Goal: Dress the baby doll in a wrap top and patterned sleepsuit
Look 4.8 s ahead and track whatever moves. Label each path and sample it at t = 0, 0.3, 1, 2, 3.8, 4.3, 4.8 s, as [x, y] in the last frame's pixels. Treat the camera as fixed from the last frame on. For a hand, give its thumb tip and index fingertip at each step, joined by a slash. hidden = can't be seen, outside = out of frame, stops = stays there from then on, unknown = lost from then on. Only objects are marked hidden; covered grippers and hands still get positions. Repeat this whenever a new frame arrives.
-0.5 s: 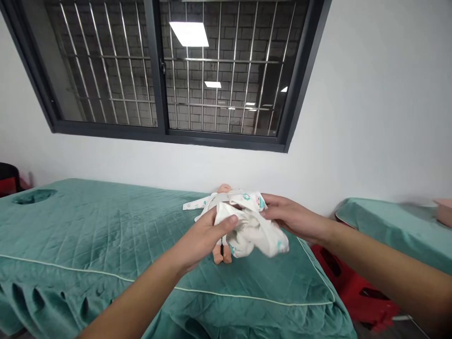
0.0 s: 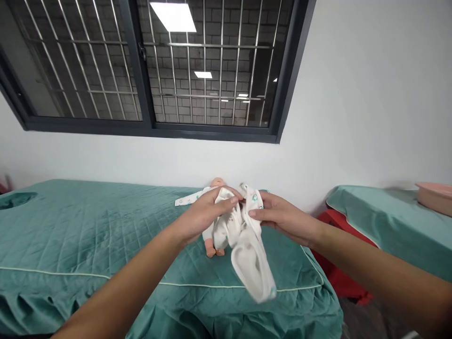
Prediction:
white patterned baby pants: [244, 235] [227, 231] [211, 231] [207, 227] [211, 256] [216, 246] [215, 226]
left hand: [238, 194]/[242, 197] [233, 193]/[231, 177] [212, 180]/[221, 169] [215, 198]/[222, 206] [220, 242]/[222, 243] [224, 232]/[230, 231] [224, 204]/[223, 208]
right hand: [249, 213]/[235, 196] [241, 218]/[227, 197] [215, 192]/[213, 188] [218, 202]/[218, 211] [219, 241]/[219, 247] [232, 237]/[229, 238] [230, 212]/[229, 211]

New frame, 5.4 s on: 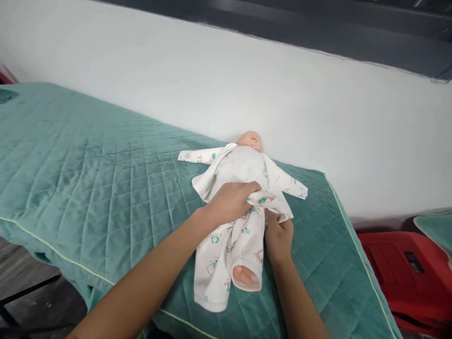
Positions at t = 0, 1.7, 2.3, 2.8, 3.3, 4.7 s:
white patterned baby pants: [237, 240] [231, 232] [233, 230] [229, 237] [229, 239] [231, 254]
left hand: [249, 198]/[258, 194] [216, 187]/[217, 185] [219, 196]/[222, 188] [222, 195]/[223, 195] [227, 201]/[223, 199] [218, 226]/[224, 218]

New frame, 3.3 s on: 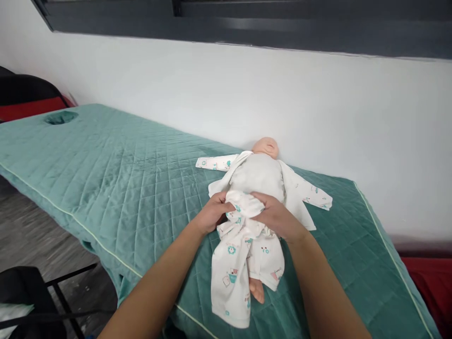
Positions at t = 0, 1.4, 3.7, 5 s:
white patterned baby pants: [244, 247] [245, 263] [242, 239] [242, 240]
left hand: [242, 209]/[238, 207] [232, 233]/[238, 226] [230, 193]/[232, 190] [225, 211]/[225, 203]
right hand: [245, 214]/[243, 208] [239, 227]/[240, 227] unknown

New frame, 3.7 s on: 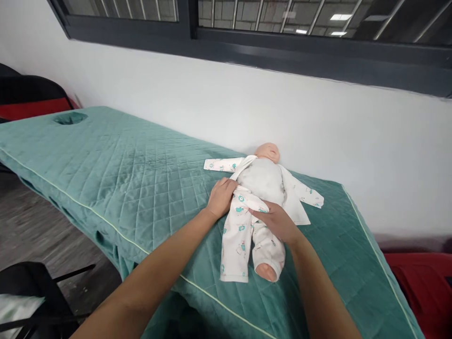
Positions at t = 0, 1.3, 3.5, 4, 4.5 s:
left hand: [236, 191]/[238, 189] [234, 205]/[233, 199] unknown

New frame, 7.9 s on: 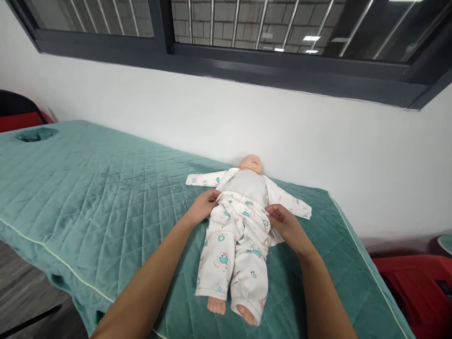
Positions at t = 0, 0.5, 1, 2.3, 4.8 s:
left hand: [223, 203]/[222, 200] [224, 209]/[224, 204] [224, 202]/[220, 207] [228, 199]/[231, 194] unknown
right hand: [265, 214]/[266, 213] [266, 220]/[267, 218] [264, 218]/[263, 212] [265, 214]/[259, 200] [262, 211]/[259, 205]

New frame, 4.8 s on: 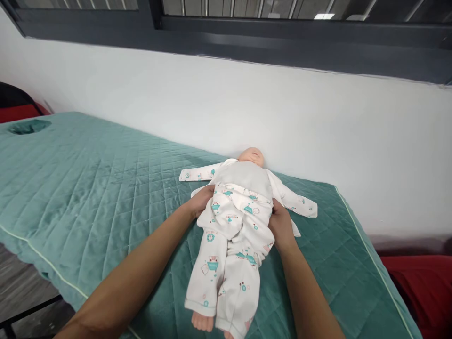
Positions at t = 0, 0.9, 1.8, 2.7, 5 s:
right hand: [260, 208]/[257, 201] [263, 204]/[264, 201] [254, 202]/[260, 210] [265, 191]/[266, 192] [256, 201]/[252, 194]

